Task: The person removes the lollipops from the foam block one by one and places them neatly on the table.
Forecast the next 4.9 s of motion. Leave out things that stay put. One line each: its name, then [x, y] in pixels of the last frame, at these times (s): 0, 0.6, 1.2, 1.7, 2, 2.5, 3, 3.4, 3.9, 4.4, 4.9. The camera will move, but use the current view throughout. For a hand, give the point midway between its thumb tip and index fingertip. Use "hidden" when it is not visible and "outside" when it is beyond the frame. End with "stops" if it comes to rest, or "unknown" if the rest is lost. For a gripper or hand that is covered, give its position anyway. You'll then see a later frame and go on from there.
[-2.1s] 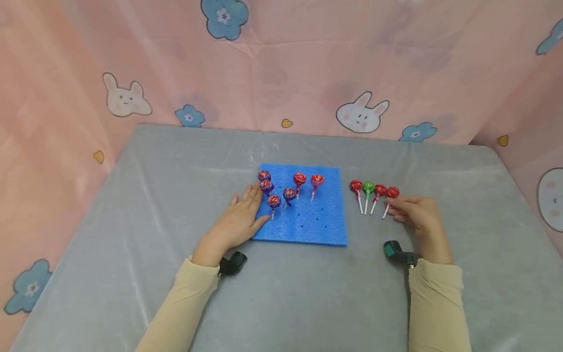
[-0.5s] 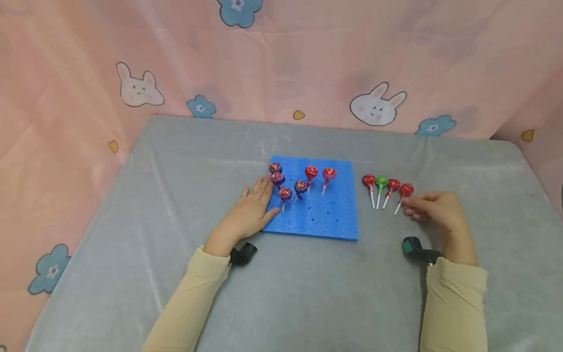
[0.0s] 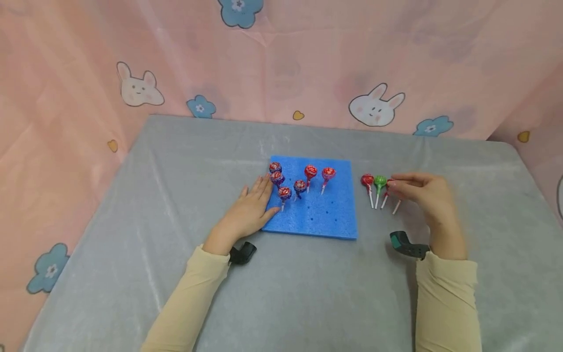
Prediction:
pink lollipop: [327, 178] [327, 178] [327, 177] [327, 177] [327, 177] [328, 177] [331, 174] [333, 174] [341, 171] [346, 170] [376, 178]
right hand: [395, 181] [341, 175] [340, 175] [337, 175] [337, 174] [338, 174] [341, 173] [344, 172] [351, 169] [355, 168] [386, 176]

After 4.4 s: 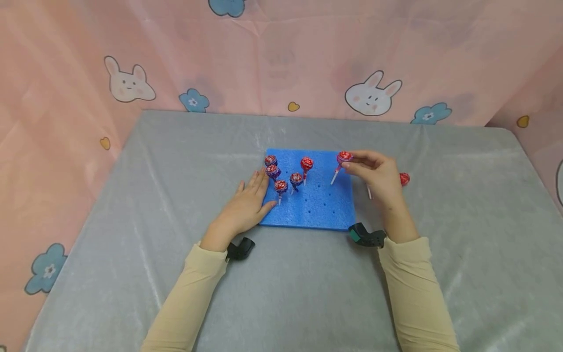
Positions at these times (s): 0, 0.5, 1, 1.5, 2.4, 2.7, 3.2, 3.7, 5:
pink lollipop: [342, 162] [373, 169] [405, 170] [419, 174] [415, 184] stops
right hand: [352, 160] [383, 167] [415, 167] [430, 169] [426, 180] [422, 178] [423, 178] [424, 179] [411, 168]

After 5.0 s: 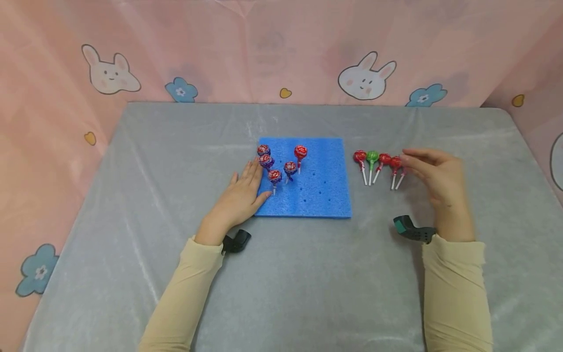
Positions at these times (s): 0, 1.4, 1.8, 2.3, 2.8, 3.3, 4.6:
red lollipop: [300, 156] [300, 156] [300, 156] [300, 156] [300, 156] [303, 155] [345, 163]
right hand: [406, 154] [324, 153] [314, 153] [309, 161] [307, 164] [309, 162] [350, 173]

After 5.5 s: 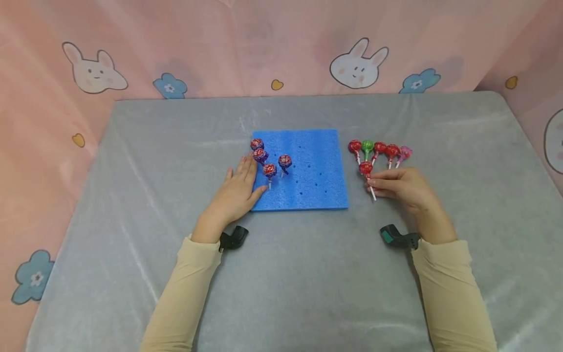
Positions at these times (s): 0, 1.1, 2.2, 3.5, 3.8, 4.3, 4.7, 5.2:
right hand: [374, 181] [373, 187] [376, 176] [305, 160] [297, 164] stops

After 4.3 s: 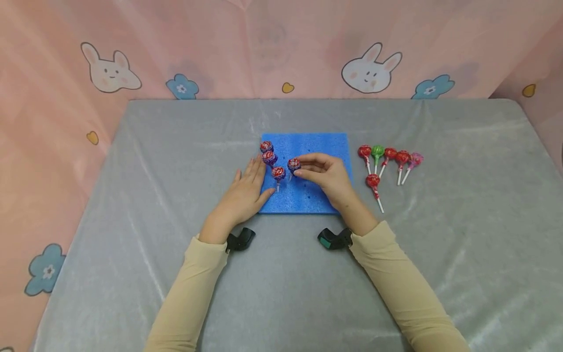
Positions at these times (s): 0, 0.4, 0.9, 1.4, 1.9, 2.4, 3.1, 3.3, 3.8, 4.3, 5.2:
purple lollipop: [294, 167] [294, 167] [295, 166] [298, 164] [300, 162] [301, 162] [325, 167] [338, 166] [369, 162] [387, 168] [387, 184]
right hand: [303, 167] [302, 167] [304, 165] [309, 163] [312, 161] [314, 162] [338, 166] [350, 164] [381, 157] [397, 164] [396, 175]

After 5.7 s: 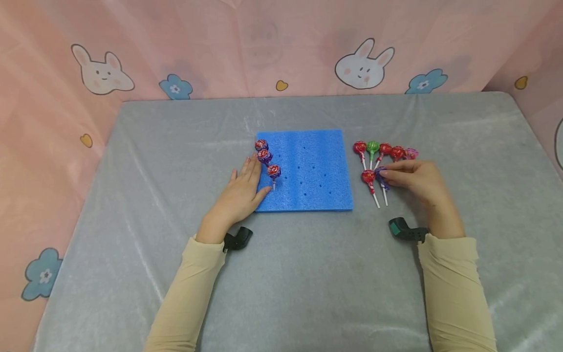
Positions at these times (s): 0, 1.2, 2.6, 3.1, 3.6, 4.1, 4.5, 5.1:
right hand: [387, 172] [393, 167] [295, 174] [285, 179] [280, 183] [282, 181] [283, 181] [286, 178]

